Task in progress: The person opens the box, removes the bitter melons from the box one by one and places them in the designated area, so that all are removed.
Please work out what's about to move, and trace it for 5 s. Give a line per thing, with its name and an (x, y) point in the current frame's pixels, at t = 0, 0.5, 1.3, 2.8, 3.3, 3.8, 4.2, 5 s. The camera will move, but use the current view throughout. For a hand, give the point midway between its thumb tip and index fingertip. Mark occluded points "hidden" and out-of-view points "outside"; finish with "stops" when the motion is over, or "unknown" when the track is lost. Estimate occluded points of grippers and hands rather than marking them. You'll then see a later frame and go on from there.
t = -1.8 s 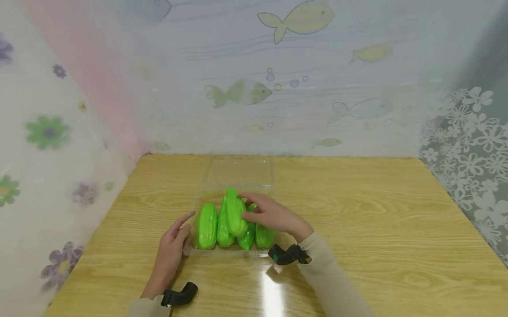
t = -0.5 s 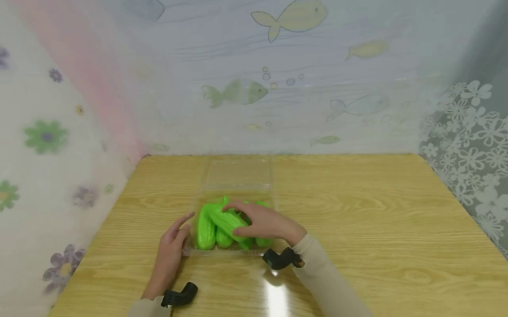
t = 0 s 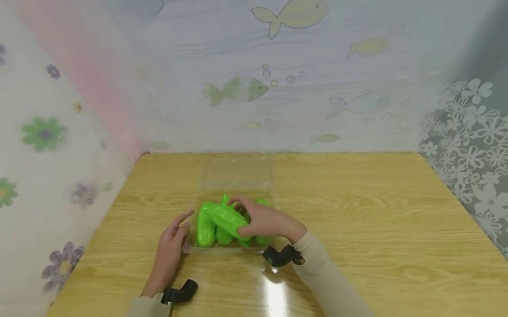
green bitter melon: (229, 220) (246, 206) (265, 191) (292, 183) (299, 183) (299, 186) (293, 188) (290, 187)
right hand: (232, 217) (243, 199) (262, 183) (291, 176) (299, 176) (298, 180) (293, 181) (290, 179)

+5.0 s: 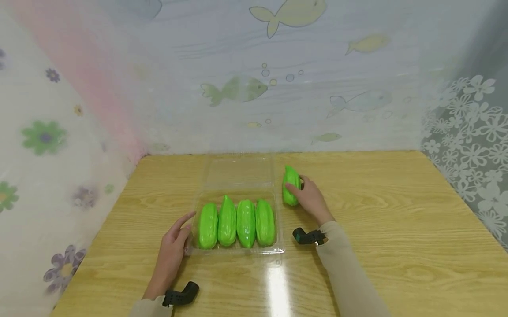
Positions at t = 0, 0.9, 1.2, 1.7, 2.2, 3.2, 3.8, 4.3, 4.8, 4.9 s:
green bitter melon: (291, 187) (291, 186) (291, 186) (300, 186) (302, 189) (290, 189) (287, 182) stops
left hand: (190, 217) (190, 218) (190, 217) (190, 218) (189, 224) (190, 224) (189, 202) stops
right hand: (290, 179) (292, 177) (295, 176) (309, 171) (305, 180) (293, 181) (289, 163) (269, 172) (256, 187) (253, 188)

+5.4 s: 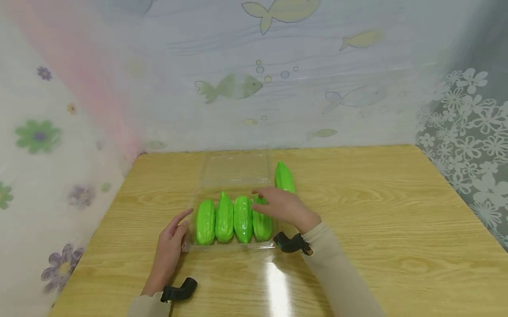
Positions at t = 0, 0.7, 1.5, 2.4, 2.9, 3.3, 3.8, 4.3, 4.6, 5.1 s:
green bitter melon: (262, 220) (265, 226) (262, 225) (261, 223) (261, 221) (263, 220) (265, 210) (266, 203) (267, 200) (272, 192)
right hand: (249, 199) (249, 208) (248, 220) (249, 225) (251, 224) (248, 221) (261, 215) (265, 203) (266, 200) (269, 192)

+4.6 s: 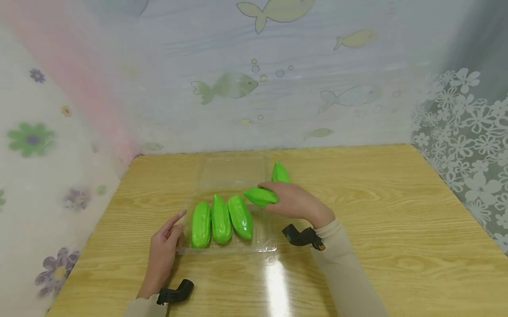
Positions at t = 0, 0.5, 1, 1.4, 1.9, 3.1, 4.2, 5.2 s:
green bitter melon: (261, 196) (265, 188) (272, 182) (283, 174) (289, 174) (305, 177) (306, 185) (304, 188)
right hand: (260, 196) (263, 188) (273, 181) (281, 170) (286, 168) (303, 168) (303, 175) (301, 176)

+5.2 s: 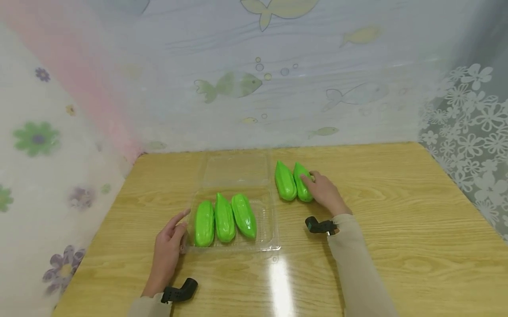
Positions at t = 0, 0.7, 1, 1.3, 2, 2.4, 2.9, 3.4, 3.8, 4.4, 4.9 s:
right hand: (304, 173) (306, 168) (299, 166) (289, 168) (264, 179) (252, 187) (240, 196) (237, 205) (234, 213) stops

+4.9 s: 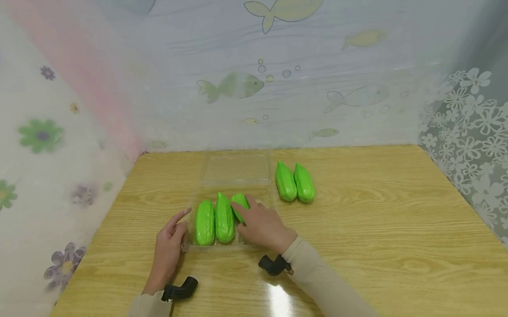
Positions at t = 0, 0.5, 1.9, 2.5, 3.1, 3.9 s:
green bitter melon: (243, 210) (243, 208) (274, 183) (284, 174) (299, 170) (314, 166)
right hand: (233, 212) (235, 210) (270, 180) (281, 171) (297, 165) (313, 160)

